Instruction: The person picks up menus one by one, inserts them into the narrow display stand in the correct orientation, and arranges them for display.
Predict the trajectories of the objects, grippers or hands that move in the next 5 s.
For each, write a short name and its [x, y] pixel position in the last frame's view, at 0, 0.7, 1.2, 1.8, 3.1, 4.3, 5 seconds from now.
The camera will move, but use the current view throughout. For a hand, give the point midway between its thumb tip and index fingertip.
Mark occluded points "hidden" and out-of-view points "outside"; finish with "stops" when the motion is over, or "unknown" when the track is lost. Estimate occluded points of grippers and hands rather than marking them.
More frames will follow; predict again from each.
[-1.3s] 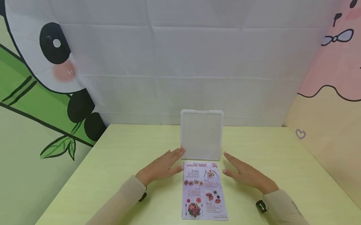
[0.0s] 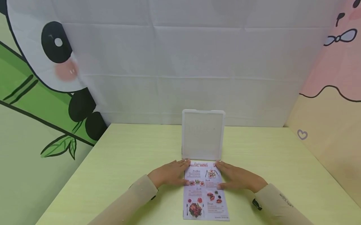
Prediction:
printed paper menu: [205, 189] [205, 189] [203, 187] [202, 183] [203, 173] [203, 151] [203, 134]
left hand: [185, 171] [188, 171] [187, 173] [183, 176] [186, 164] [185, 146] [184, 130]

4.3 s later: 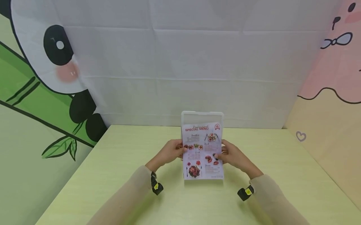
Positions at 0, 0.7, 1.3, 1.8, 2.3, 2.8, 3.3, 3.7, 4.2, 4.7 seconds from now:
printed paper menu: [202, 152] [203, 135] [202, 123] [202, 115] [203, 104] [202, 96] [202, 92] stops
left hand: [184, 147] [184, 131] [183, 118] [183, 110] [182, 102] [182, 95] [181, 91] stops
right hand: [209, 148] [210, 134] [210, 123] [212, 116] [213, 103] [214, 94] [214, 88] stops

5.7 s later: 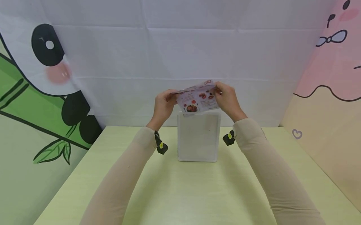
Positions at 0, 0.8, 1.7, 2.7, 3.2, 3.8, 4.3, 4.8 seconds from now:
printed paper menu: [197, 96] [195, 100] [196, 104] [197, 106] [198, 107] [199, 108] stops
left hand: [175, 94] [175, 98] [177, 100] [177, 102] [179, 102] [179, 104] stops
right hand: [207, 92] [206, 96] [206, 102] [204, 103] [205, 105] [207, 104] [208, 105] [206, 103]

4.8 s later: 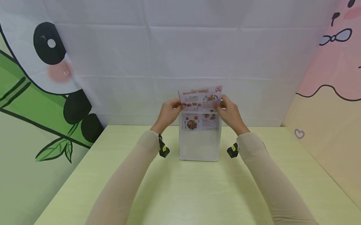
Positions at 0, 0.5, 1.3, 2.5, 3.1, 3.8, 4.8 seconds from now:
printed paper menu: [200, 109] [201, 110] [201, 112] [201, 116] [200, 117] [201, 119] [200, 122]

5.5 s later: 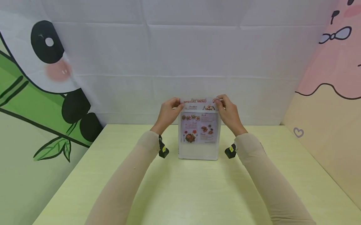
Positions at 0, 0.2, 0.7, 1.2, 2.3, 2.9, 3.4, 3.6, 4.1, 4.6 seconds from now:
printed paper menu: [199, 121] [199, 121] [199, 122] [199, 123] [199, 126] [199, 128] [198, 131] [199, 132] stops
right hand: [210, 100] [210, 101] [210, 100] [210, 101] [210, 102] [210, 104] [210, 108] [210, 108] stops

